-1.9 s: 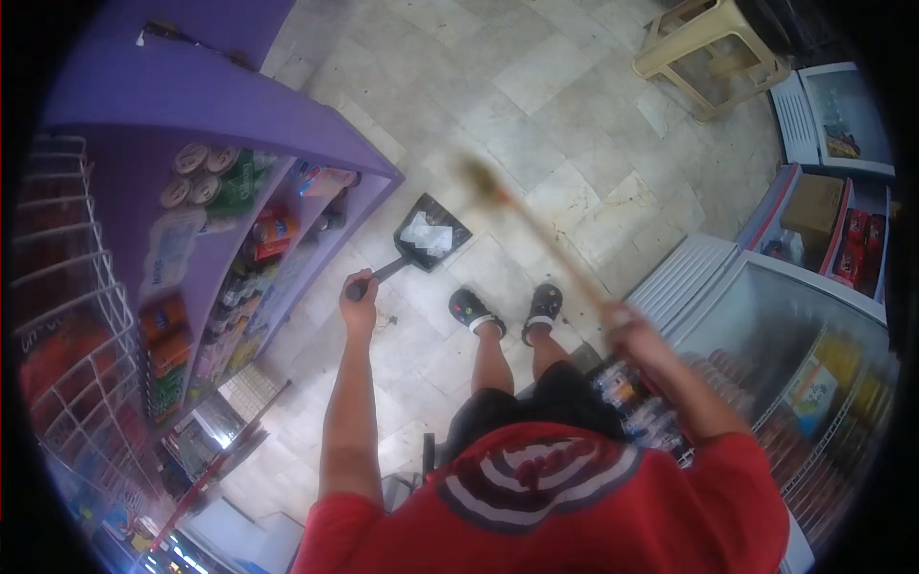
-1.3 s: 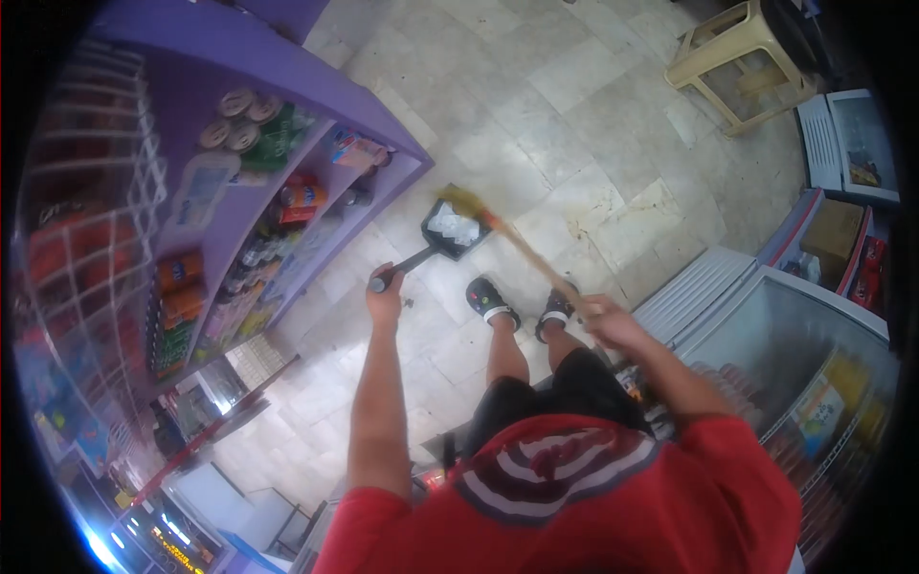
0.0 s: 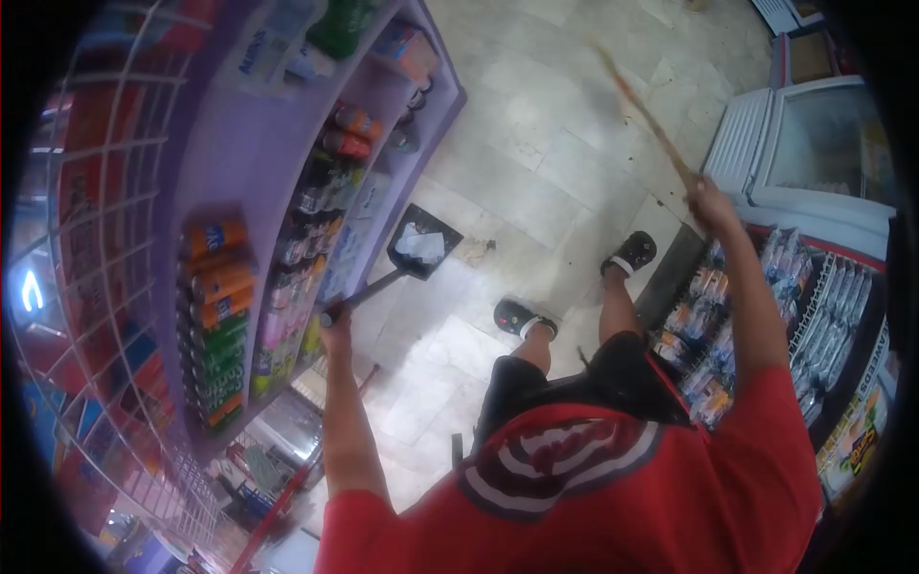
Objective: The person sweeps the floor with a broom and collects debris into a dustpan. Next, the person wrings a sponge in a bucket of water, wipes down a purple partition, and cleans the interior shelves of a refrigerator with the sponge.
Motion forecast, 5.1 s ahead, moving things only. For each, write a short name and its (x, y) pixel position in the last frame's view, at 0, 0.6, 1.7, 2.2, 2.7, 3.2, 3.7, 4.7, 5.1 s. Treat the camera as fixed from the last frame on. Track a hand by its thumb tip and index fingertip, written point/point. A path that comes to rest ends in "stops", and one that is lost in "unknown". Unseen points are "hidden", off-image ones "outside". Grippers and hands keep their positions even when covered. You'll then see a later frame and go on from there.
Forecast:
straw broom with wooden handle: (643, 112) (548, 176) (655, 167) (600, 212) (630, 262) (716, 153) (782, 133) (768, 39) hidden
black long-handled dustpan: (419, 247) (433, 231) (414, 279) (463, 255) (526, 228) (590, 198) (667, 142) hidden hidden
crumpled white paper scraps: (421, 243) (430, 228) (415, 274) (459, 250) (519, 229) (586, 196) (665, 145) hidden hidden
left hand: (349, 306)/(344, 300) (363, 293)/(356, 286) (346, 348)/(340, 340) (392, 317)/(386, 305) (452, 284)/(445, 270) (527, 250)/(521, 237) (594, 160)/(582, 151) unknown
right hand: (685, 199)/(684, 181) (634, 276)/(636, 257) (676, 237)/(675, 233) (680, 336)/(680, 309) (654, 335)/(652, 324) (728, 215)/(728, 217) (810, 251)/(805, 229) (784, 83)/(786, 86) unknown

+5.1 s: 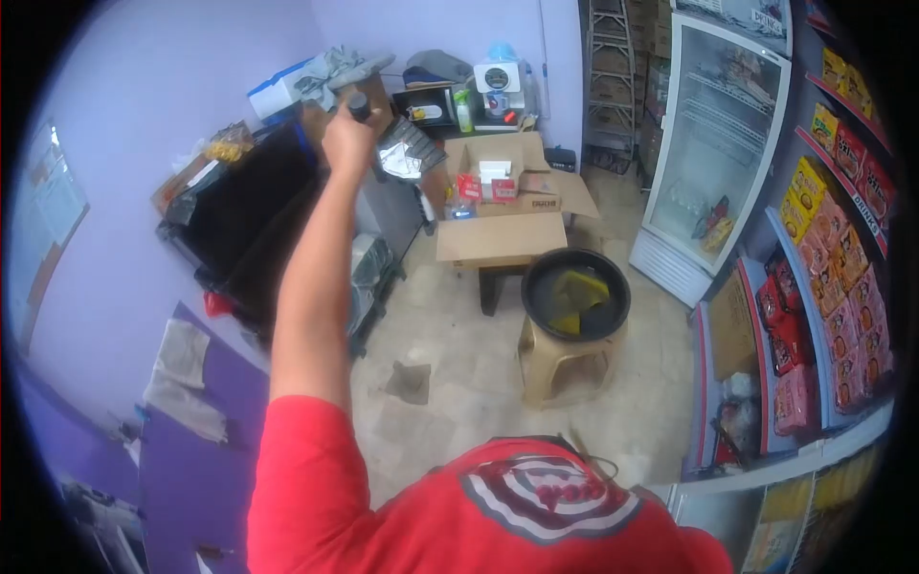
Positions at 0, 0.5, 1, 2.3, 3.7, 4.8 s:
straw broom with wooden handle: (580, 448) (502, 360) (484, 250) (475, 292) (465, 238) (430, 285)
black long-handled dustpan: (405, 155) (412, 135) (392, 120) (417, 141) (405, 102) (361, 137)
crumpled white paper scraps: (401, 159) (386, 139) (377, 126) hidden hidden hidden
left hand: (379, 114)/(360, 110) (402, 119)/(394, 112) (375, 114)/(369, 107) (407, 196)/(417, 188) (340, 193)/(345, 186) (307, 219)/(300, 210)
right hand: (627, 509)/(631, 510) (525, 400)/(530, 380) (449, 318)/(463, 290) (435, 334)/(449, 312) (410, 298)/(426, 282) (486, 360)/(486, 331)

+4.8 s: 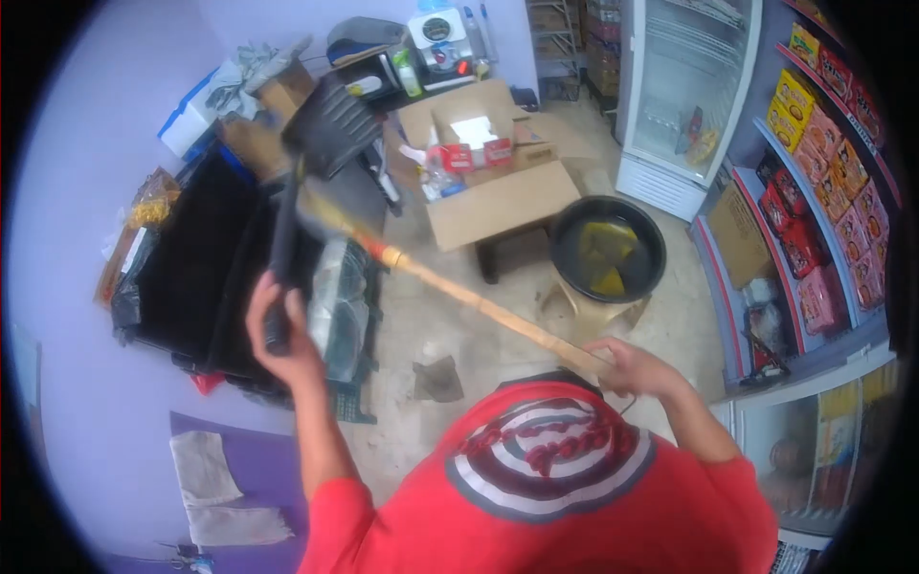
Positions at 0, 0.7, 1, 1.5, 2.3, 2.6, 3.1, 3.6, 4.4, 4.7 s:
straw broom with wooden handle: (438, 281) (622, 405) (663, 412) (706, 390) (693, 344) (695, 340) (693, 354) (693, 354) hidden hidden
black long-handled dustpan: (327, 132) (579, 415) (666, 398) (740, 319) (757, 278) (753, 283) (766, 276) hidden hidden hidden
left hand: (299, 294)/(281, 286) (530, 405)/(523, 394) (663, 378)/(660, 363) (754, 303)/(758, 295) (791, 291)/(788, 293) (792, 293)/(790, 292) (798, 273)/(791, 259) (776, 282)/(753, 260) outside outside
right hand: (608, 388)/(590, 350) (726, 416)/(719, 416) (750, 406)/(750, 403) (784, 351)/(781, 350) (789, 314)/(788, 315) (799, 298)/(799, 296) (781, 271)/(773, 265) (757, 256)/(732, 251) (463, 516)/(458, 511) (339, 484)/(342, 483)

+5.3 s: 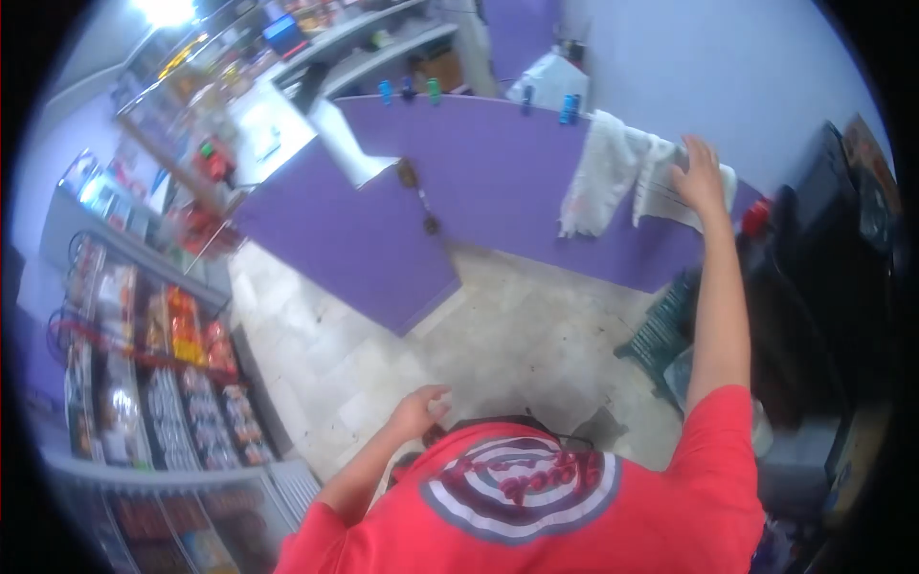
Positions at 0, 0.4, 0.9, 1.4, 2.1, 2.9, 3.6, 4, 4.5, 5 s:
purple swing door panel: (531, 187) (524, 210) (446, 432) (339, 419) (312, 321) (312, 321) (299, 276) (332, 293) (319, 334) (323, 338)
white towel: (678, 187) (680, 230) (417, 540) (417, 540) (184, 459) (529, 366) (431, 177) (242, 97) hidden hidden
white frayed towel: (602, 175) (602, 175) (602, 175) (602, 175) (335, 333) (658, 328) (499, 187) (278, 96) hidden hidden
left hand: (452, 408)/(451, 389) (420, 444)/(416, 426) (358, 519)/(357, 499) (242, 491)/(227, 468) (185, 440)/(179, 431) (532, 356)/(543, 353) (323, 180)/(319, 159) (327, 275)/(300, 257) (337, 352)/(294, 358) (546, 512)/(527, 526)
right hand: (679, 166)/(690, 139) (662, 224)/(677, 183) outside/(499, 554) (393, 553)/(389, 518) (338, 392)/(325, 375) (713, 332)/(700, 305) (384, 161)/(390, 145) (237, 73)/(238, 78) (241, 156)/(240, 150) (310, 372)/(287, 364)

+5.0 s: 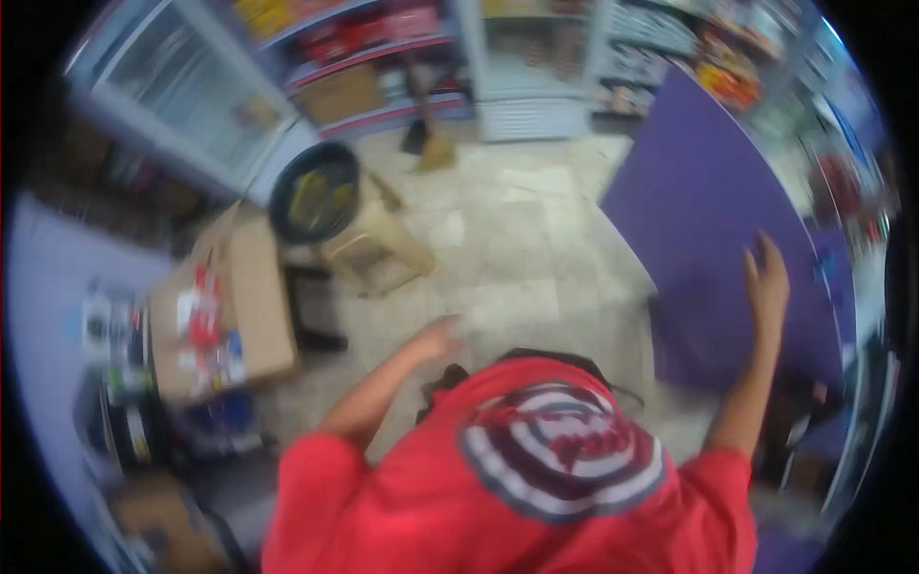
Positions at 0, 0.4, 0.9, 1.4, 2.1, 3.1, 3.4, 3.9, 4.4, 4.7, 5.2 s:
yellow sponge cloth: hidden (344, 194) (344, 194) (344, 194) (332, 185) (305, 191) (273, 171) (290, 171) (312, 192) (323, 196) (258, 149)
left hand: (468, 343)/(462, 315) (365, 346)/(364, 330) (388, 332)/(388, 316) (362, 342)/(362, 324) (303, 235)/(301, 225) (295, 193)/(300, 198) (273, 183)/(291, 178) (283, 169)/(293, 161) (292, 183)/(294, 184) (314, 206)/(311, 194) (278, 161)/(270, 147)
right hand: (761, 250)/(771, 231) (762, 248)/(785, 224) (611, 252)/(641, 219) (563, 330)/(579, 307) (336, 179)/(338, 179) (298, 179)/(305, 175) (245, 153)/(250, 145) (276, 167)/(285, 158) (321, 174)/(325, 171) (333, 186)/(333, 179) (234, 132)/(235, 126)

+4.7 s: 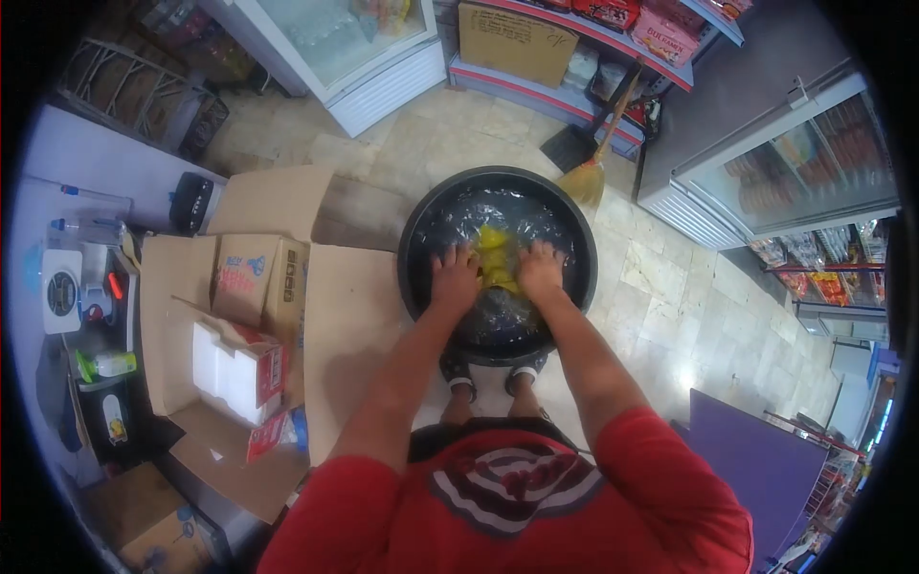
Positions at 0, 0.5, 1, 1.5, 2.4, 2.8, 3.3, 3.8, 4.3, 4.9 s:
yellow sponge cloth: (495, 258) (518, 249) (534, 260) (534, 266) (541, 330) (501, 274) (560, 272) (514, 278) (508, 284) (497, 280)
left hand: (482, 278)/(481, 251) (526, 275)/(519, 220) (515, 261)/(520, 223) (516, 289)/(527, 269) (586, 259)/(588, 292) (542, 231)/(537, 242) (566, 314)/(579, 272) (511, 291)/(532, 271) (517, 307)/(529, 280) (493, 321)/(510, 283)
right hand: (524, 259)/(525, 244) (548, 259)/(559, 229) (561, 306)/(572, 284) (552, 296)/(559, 269) (597, 319)/(532, 303) (506, 318)/(525, 276) (554, 322)/(555, 303) (512, 347)/(517, 337) (528, 321)/(532, 302) (516, 324)/(525, 305)

